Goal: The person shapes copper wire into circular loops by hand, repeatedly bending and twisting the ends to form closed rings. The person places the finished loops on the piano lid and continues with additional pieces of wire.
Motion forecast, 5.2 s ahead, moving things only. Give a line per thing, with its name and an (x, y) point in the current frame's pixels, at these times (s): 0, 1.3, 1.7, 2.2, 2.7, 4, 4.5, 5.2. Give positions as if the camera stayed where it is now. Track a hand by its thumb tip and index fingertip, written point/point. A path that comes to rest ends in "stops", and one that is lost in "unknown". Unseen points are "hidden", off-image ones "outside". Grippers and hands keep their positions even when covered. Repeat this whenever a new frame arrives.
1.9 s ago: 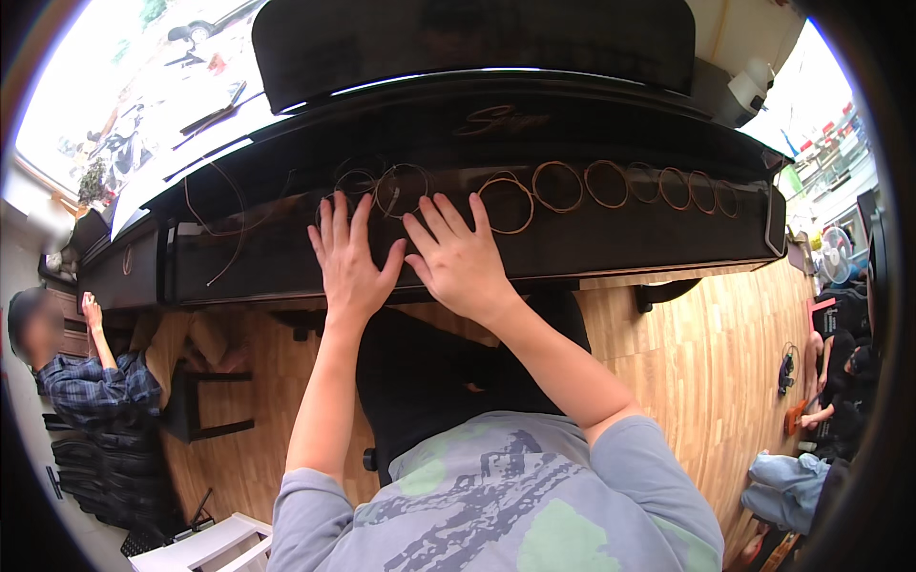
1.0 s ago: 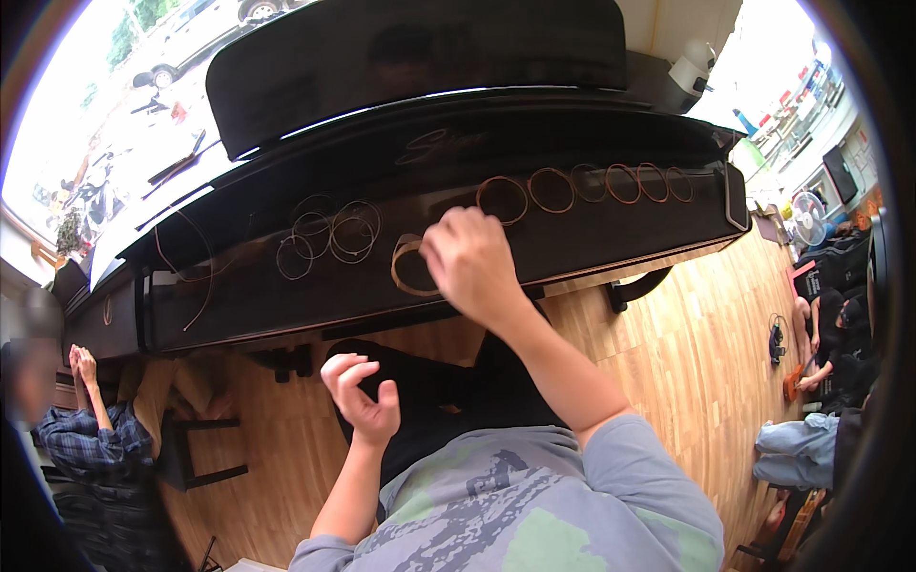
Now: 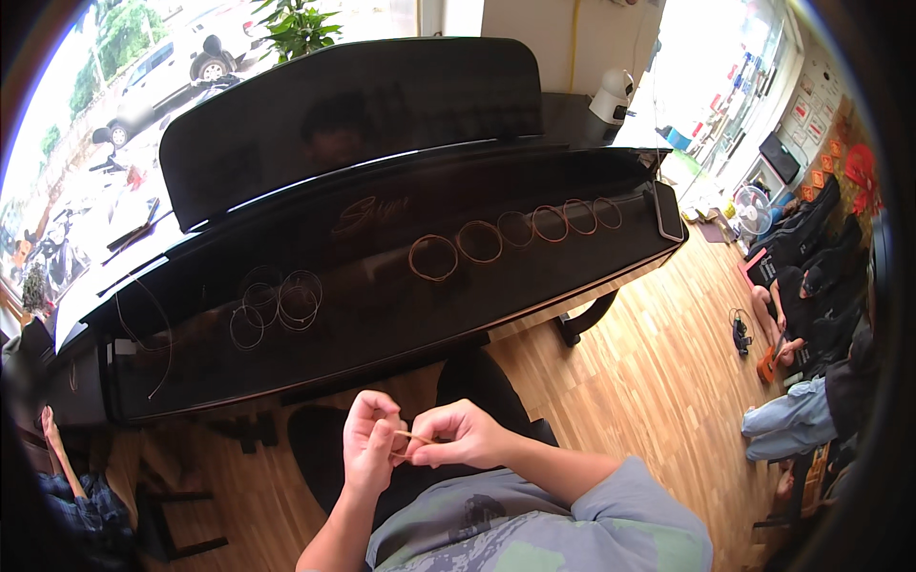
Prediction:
coiled copper wire: (409, 440) (404, 414) (403, 417) (402, 415) (396, 433) (392, 414) (379, 430) (380, 408)
left hand: (382, 424)/(390, 412) (386, 426)/(358, 400) (398, 419)/(384, 392) (383, 413)/(395, 391) (359, 407)/(384, 431) (384, 417)/(368, 398) (378, 420)/(372, 413) (418, 485)/(401, 471)
right hand: (419, 460)/(415, 456) (437, 375)/(427, 404) (430, 377)/(425, 406) (411, 386)/(412, 394) (406, 398)/(408, 405) (410, 394)/(405, 402) (420, 386)/(406, 382) (409, 403)/(397, 401)

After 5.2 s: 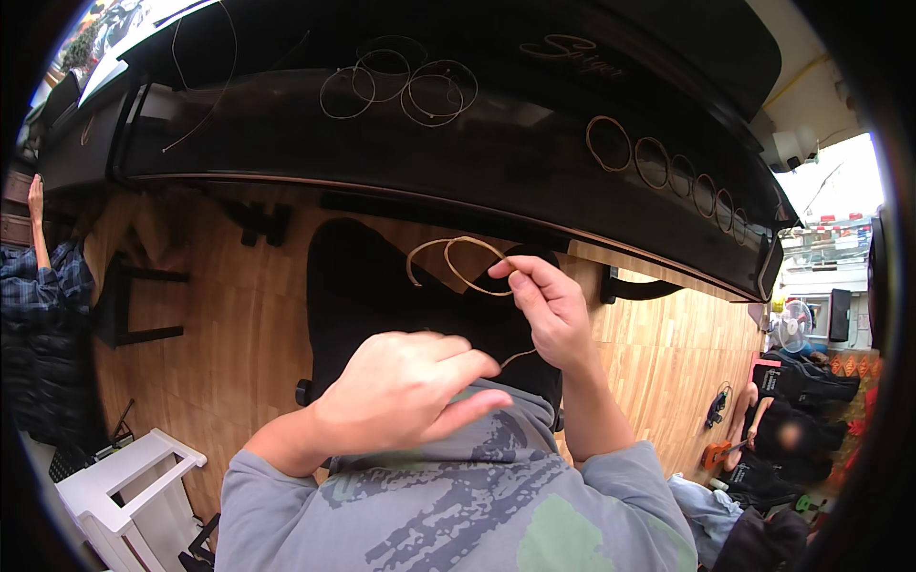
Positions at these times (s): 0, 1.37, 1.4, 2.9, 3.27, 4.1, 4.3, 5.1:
coiled copper wire: (475, 267) (467, 289) (466, 290) (464, 271) (427, 278) (438, 284) (443, 281) (478, 286)
left hand: (486, 388)/(472, 361) (448, 250)/(455, 283) (450, 251)/(456, 285) (465, 295)/(467, 266) (433, 284)/(465, 266) (467, 296)/(468, 276) (459, 292)/(454, 292) (487, 338)/(475, 336)
right hand: (513, 278)/(497, 268) (508, 307)/(499, 283) (510, 302)/(502, 275) (523, 279)/(518, 273) (518, 307)/(509, 303) (494, 325)/(488, 320) (501, 309)/(497, 303) (482, 322)/(474, 280)

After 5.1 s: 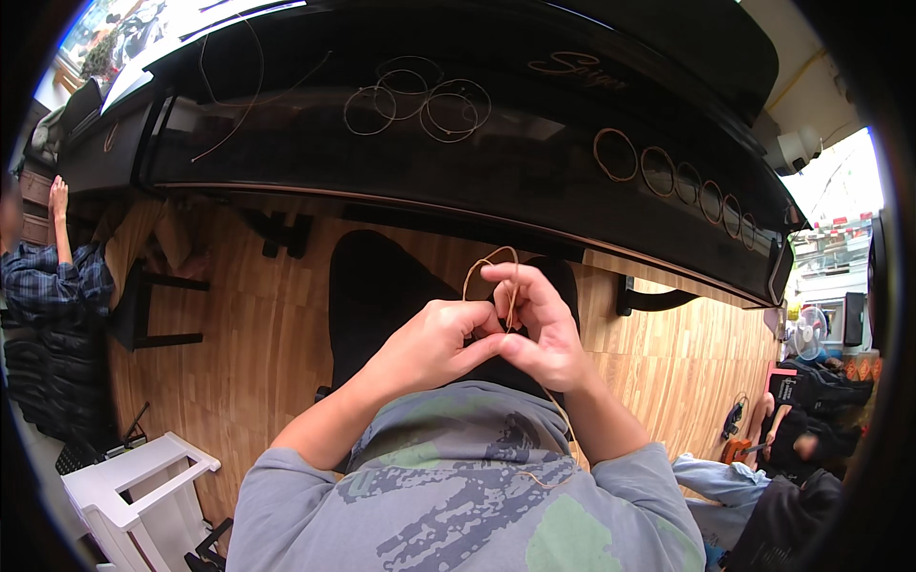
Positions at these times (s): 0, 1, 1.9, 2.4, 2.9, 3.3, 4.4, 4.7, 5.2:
coiled copper wire: (492, 290) (483, 300) (498, 256) (466, 287) (491, 286) (493, 283) (483, 300) (478, 307) (464, 296)
left hand: (501, 341)/(490, 339) (485, 341)/(474, 345) (484, 296)/(485, 290) (469, 325)/(460, 318) (466, 310)/(460, 304) (453, 312)/(454, 324) (451, 273)/(460, 292) (452, 275)/(460, 295) (421, 266)/(439, 281)
right hand: (496, 324)/(488, 284) (560, 295)/(543, 263) (538, 262)/(526, 258) (500, 297)/(488, 293) (523, 270)/(527, 262) (520, 269)/(524, 255) (505, 296)/(518, 270) (516, 288)/(521, 278) (482, 314)/(489, 285)

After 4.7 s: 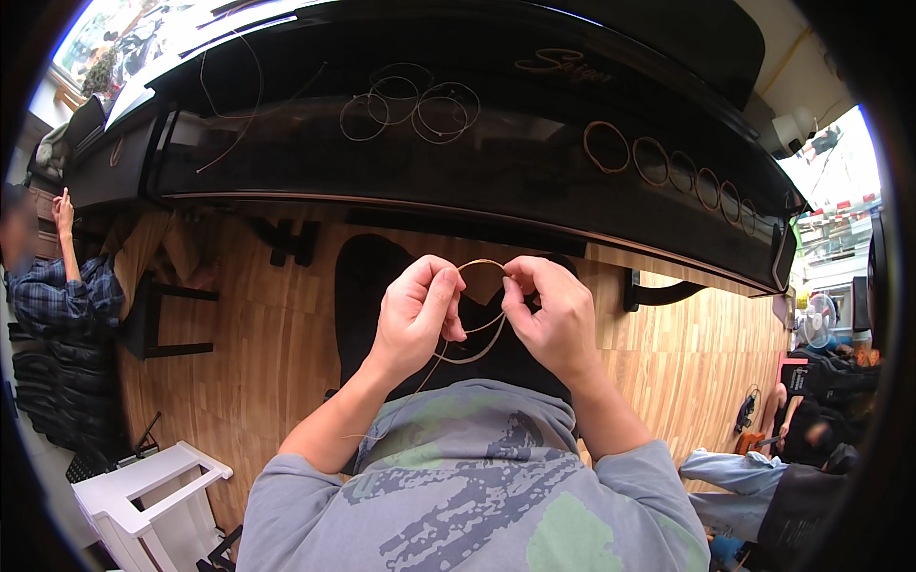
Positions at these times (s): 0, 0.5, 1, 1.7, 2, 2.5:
coiled copper wire: (475, 300) (461, 291) (459, 286) (463, 289) (466, 287) (481, 295)
left hand: (449, 270)/(458, 289) (418, 262)/(436, 276) (426, 256)/(441, 273) (439, 264)/(446, 277) (434, 256)/(448, 275) (458, 267)/(465, 284)
right hand: (513, 281)/(516, 271) (480, 308)/(486, 280) (484, 311)/(475, 302) (546, 255)/(530, 261) (537, 267)/(524, 263) (520, 285)/(508, 269)

